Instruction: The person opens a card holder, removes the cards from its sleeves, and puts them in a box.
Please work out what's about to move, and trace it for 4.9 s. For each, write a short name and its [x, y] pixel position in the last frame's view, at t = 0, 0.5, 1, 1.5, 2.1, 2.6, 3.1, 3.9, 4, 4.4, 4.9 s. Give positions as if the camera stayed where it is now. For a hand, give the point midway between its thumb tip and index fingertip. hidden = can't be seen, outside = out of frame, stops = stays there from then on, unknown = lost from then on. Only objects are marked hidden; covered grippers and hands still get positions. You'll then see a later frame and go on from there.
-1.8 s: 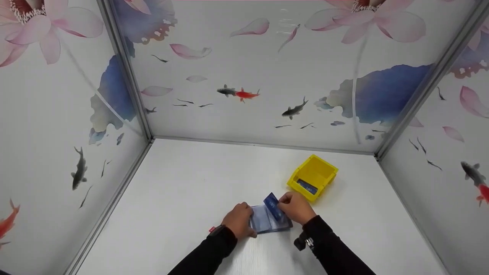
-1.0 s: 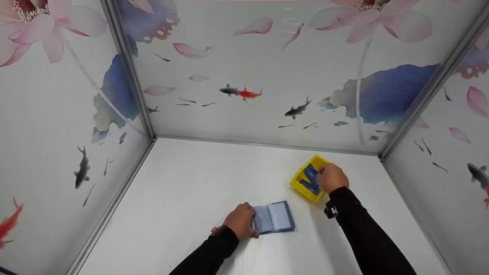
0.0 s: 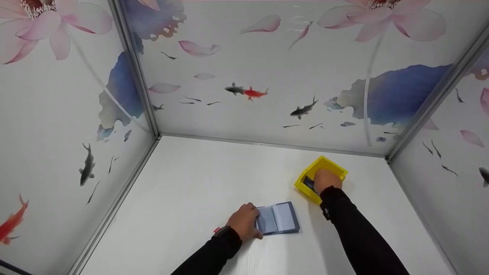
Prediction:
right hand: [319, 183] [320, 184] [319, 184] [318, 185] [306, 186] [282, 205] [269, 221] [276, 210] [279, 209] [286, 217] [286, 218]

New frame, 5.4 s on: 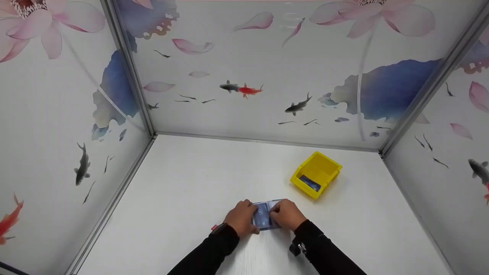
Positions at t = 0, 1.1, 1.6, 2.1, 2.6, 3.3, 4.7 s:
dark blue card: [262, 215] [263, 215] [265, 214] [267, 213] [272, 212] [279, 200] [313, 174]
right hand: [274, 216] [272, 213] [274, 215] [276, 213] [280, 210] [287, 199] [321, 175]

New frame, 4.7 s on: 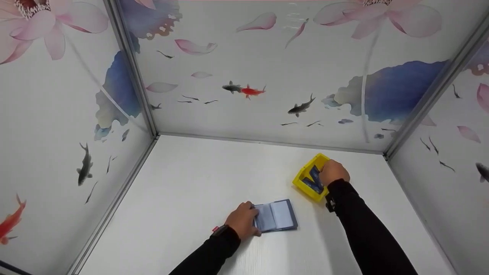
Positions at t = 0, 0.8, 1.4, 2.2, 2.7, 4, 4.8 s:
dark blue card: [316, 176] [309, 181] [307, 180] [305, 180] [313, 185] stops
right hand: [324, 177] [318, 183] [318, 182] [312, 183] [290, 191] [270, 209] [285, 207]

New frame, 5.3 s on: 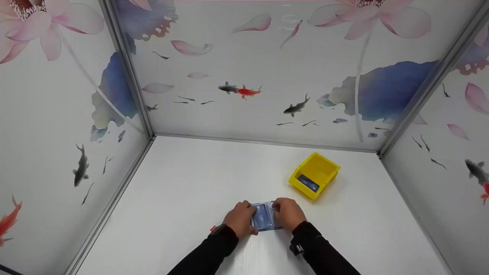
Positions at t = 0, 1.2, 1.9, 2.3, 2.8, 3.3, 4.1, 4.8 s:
dark blue card: [261, 216] [262, 215] [266, 215] [271, 212] [280, 201] [290, 184] [312, 174] [307, 179]
right hand: [276, 210] [270, 216] [273, 215] [279, 211] [287, 199] [297, 182] [319, 174] [316, 180]

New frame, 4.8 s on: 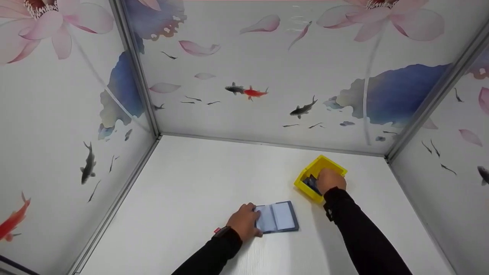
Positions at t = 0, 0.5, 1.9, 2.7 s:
right hand: [322, 183] [322, 185] [303, 192] [267, 216]

